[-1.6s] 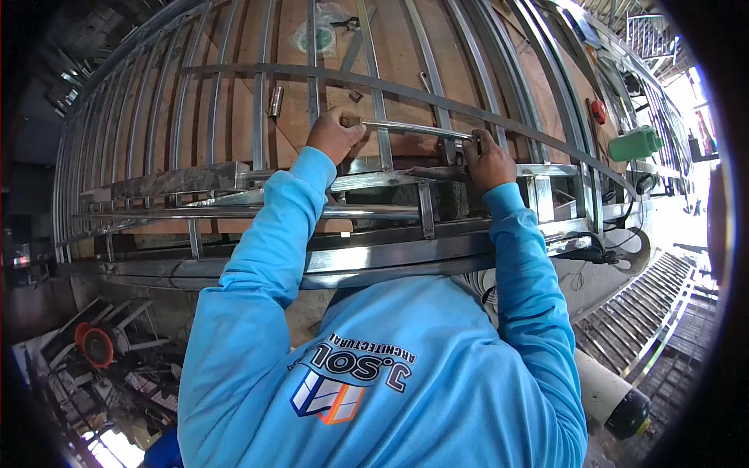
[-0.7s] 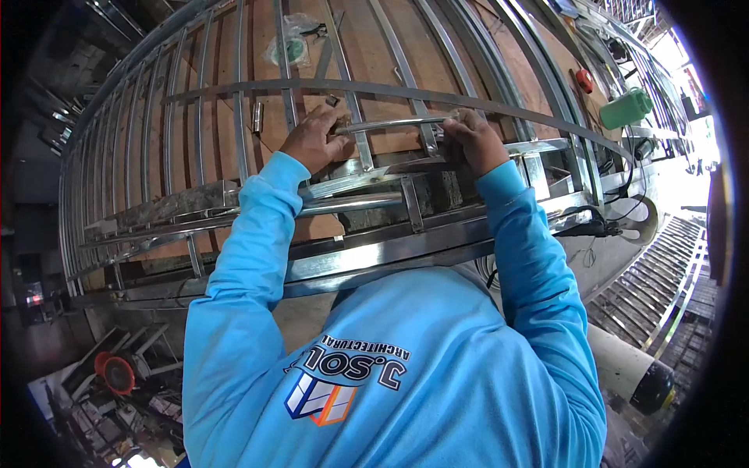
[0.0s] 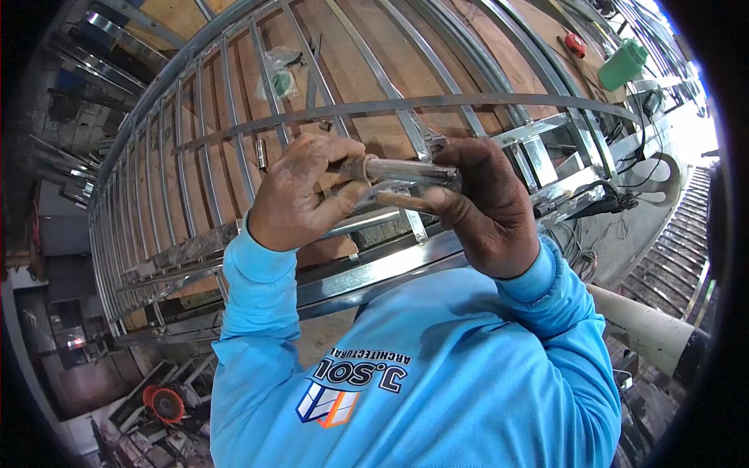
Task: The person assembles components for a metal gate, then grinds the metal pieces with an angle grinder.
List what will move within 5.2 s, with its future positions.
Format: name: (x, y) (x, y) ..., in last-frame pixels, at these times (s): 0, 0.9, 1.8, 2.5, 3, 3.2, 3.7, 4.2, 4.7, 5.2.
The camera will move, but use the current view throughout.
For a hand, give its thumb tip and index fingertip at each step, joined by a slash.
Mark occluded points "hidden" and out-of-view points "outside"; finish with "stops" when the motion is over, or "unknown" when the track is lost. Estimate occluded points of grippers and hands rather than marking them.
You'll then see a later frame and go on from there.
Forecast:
U-shaped steel latch bolt: (421, 175) (459, 193) (467, 203) (421, 187) (397, 183) (407, 178) (440, 148) (463, 180) (457, 184) (431, 152)
short metal sleeve: (357, 167) (427, 192) (429, 208) (366, 145) (332, 132) (339, 132) (380, 145) (415, 185) (427, 184) (422, 152)
left hand: (367, 193)/(354, 154) (411, 228)/(411, 174) (424, 237)/(411, 188) (354, 168)/(360, 129) (332, 167)/(325, 106) (347, 170)/(330, 104) (349, 179)/(341, 124) (403, 208)/(404, 164) (416, 207)/(412, 171) (423, 152)/(409, 137)
right hand: (433, 201)/(436, 159) (459, 215)/(456, 178) (495, 210)/(477, 178) (422, 151)/(399, 150) (439, 183)/(385, 123) (447, 176)/(390, 123) (477, 145)/(446, 139) (501, 179)/(469, 162) (484, 188)/(455, 167) (440, 148)/(446, 142)

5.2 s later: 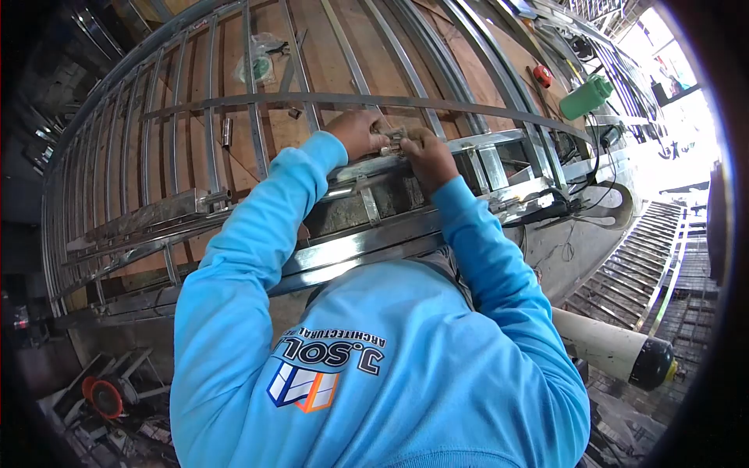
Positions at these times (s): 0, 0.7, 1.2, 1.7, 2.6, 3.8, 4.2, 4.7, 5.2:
U-shaped steel latch bolt: (393, 144) (342, 123) (334, 124) (329, 125) (315, 130) (318, 129) (305, 126) (321, 127) (335, 119)
short metal sleeve: (385, 143) (375, 116) (373, 114) (365, 117) hidden hidden hidden (309, 130) (312, 125)
left hand: (387, 143)/(375, 129) (308, 135)/(297, 128) (293, 138)/(294, 126) (285, 143)/(284, 129) (283, 142)/(283, 135) (285, 143)/(285, 136) (274, 137)/(272, 128) (279, 149)/(275, 137) (280, 140)/(280, 132)
right hand: (403, 140)/(408, 137) (391, 126)/(396, 117) (375, 121)/(370, 112) (366, 124)/(367, 112) (348, 125)/(344, 118) (352, 126)/(351, 117) (330, 126)/(332, 118) (347, 130)/(343, 107) (369, 116)/(376, 103)

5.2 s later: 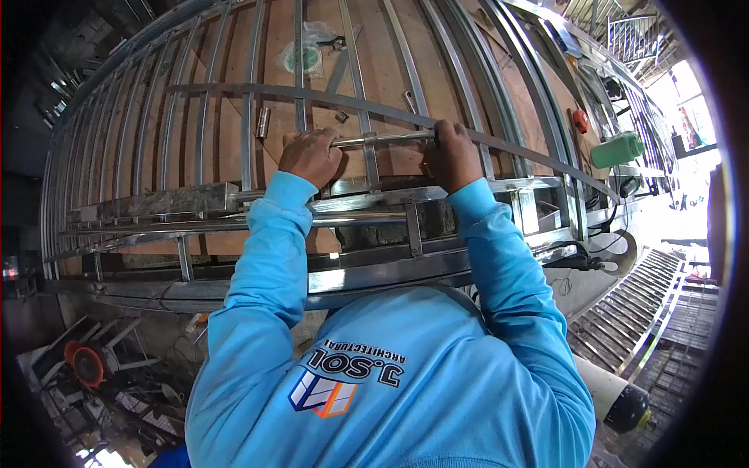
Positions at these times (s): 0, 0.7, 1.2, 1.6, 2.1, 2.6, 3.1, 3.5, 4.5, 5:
U-shaped steel latch bolt: (396, 139) (411, 149) (414, 149) (412, 148) (413, 149) (420, 142) (439, 145) (416, 149) (424, 206) (424, 206)
short metal sleeve: (370, 140) (384, 149) (390, 149) (386, 149) (389, 148) (386, 147) (317, 112) (359, 129) (434, 160) (458, 178)
left hand: (332, 150)/(331, 139) (378, 158)/(375, 137) (385, 158)/(381, 136) (385, 157)/(385, 136) (389, 160)/(385, 132) (390, 160)/(386, 140) (328, 127)/(319, 95) (367, 151)/(357, 109) (420, 187)/(416, 141) (445, 193)/(455, 157)
right hand: (430, 144)/(440, 132) (438, 169)/(445, 156) (441, 174)/(445, 162) (441, 174)/(448, 167) (439, 174)/(445, 161) (443, 156)/(450, 154) (487, 160)/(491, 161) (451, 161)/(459, 158) (450, 179)/(435, 143) (477, 189)/(450, 144)

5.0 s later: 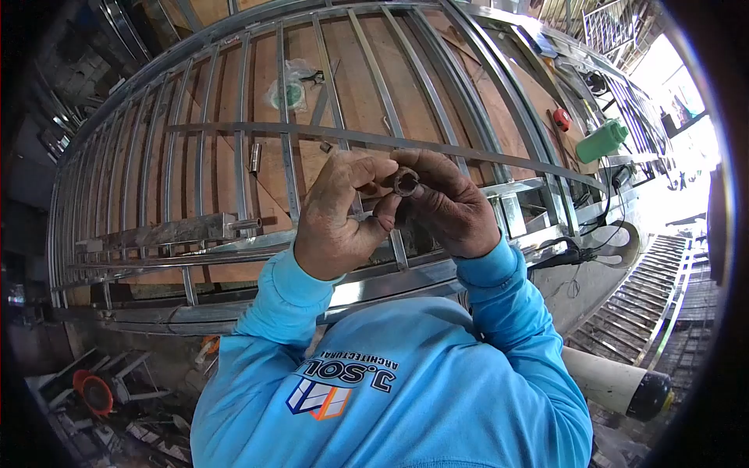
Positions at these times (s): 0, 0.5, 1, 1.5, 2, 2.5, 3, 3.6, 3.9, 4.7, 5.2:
short metal sleeve: (405, 183) (403, 180) (405, 180) (416, 187) (413, 274) (357, 412) (243, 444) (203, 458) (155, 457) (113, 416) hidden
short metal sleeve: hidden hidden hidden hidden hidden hidden (253, 424) (179, 416) (147, 409) hidden hidden
left hand: (397, 198)/(393, 164) (392, 199)/(384, 160) (405, 199)/(389, 162) (413, 206)/(401, 172) (433, 279)/(405, 255) (375, 408)/(340, 415) (250, 439)/(240, 442) (198, 461)/(198, 454) (155, 463)/(153, 452) (110, 416)/(106, 410) (168, 398)/(173, 397)
right hand: (424, 190)/(398, 155) (419, 195)/(402, 155) (418, 202)/(397, 166) (412, 214)/(396, 198) (403, 299)/(387, 289) (363, 403)/(346, 397) (252, 430)/(252, 423) (180, 422)/(182, 419) (149, 412)/(150, 412) (140, 404)/(137, 401) (169, 402)/(174, 392)

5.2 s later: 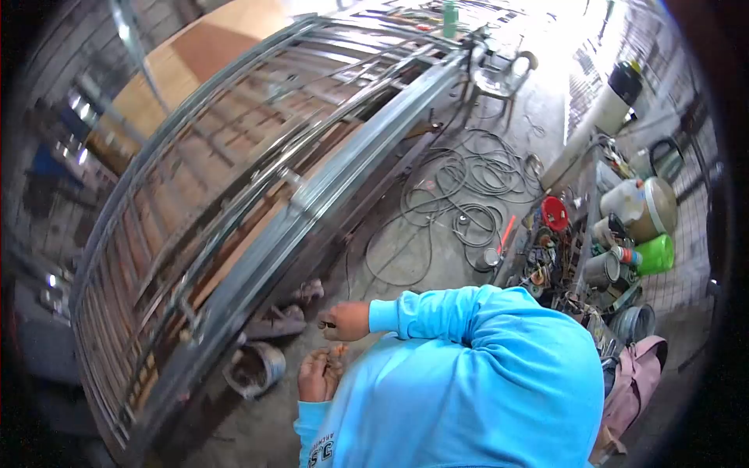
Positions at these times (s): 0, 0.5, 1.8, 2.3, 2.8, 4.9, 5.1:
left hand: (319, 356)/(324, 350) (446, 213)/(454, 214) (463, 65)/(457, 59) (461, 53)/(453, 54) (441, 60)/(436, 62) (476, 50)/(473, 48) (484, 58)/(482, 56)
right hand: (325, 338)/(324, 326) (452, 215)/(454, 209) (459, 56)/(455, 60) (458, 44)/(452, 46) (453, 53)/(445, 56) (510, 158)/(510, 161) (498, 145)/(497, 149)

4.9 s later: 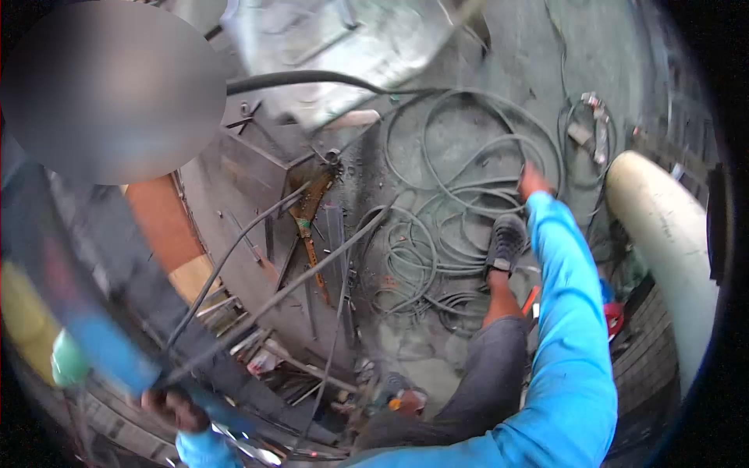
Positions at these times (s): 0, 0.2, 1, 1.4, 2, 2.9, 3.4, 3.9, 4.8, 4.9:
short metal sleeve: hidden hidden hidden outside (273, 464) (259, 441) (258, 443) (249, 443) (247, 438) (247, 438)
short metal sleeve: hidden hidden outside (246, 454) (252, 443) (240, 434) stops
left hand: (167, 395)/(151, 378) (180, 376)/(165, 360) outside outside (272, 467)/(270, 461) (261, 444)/(257, 439) (260, 445)/(255, 439) (249, 445)/(243, 440) (248, 442)/(243, 433) (248, 442)/(243, 434)
right hand: (523, 176)/(525, 169) (458, 287)/(463, 270) outside (254, 458)/(246, 452) (258, 445)/(249, 440) (241, 437)/(233, 429) (244, 438)/(238, 429) (246, 436)/(243, 430) stops

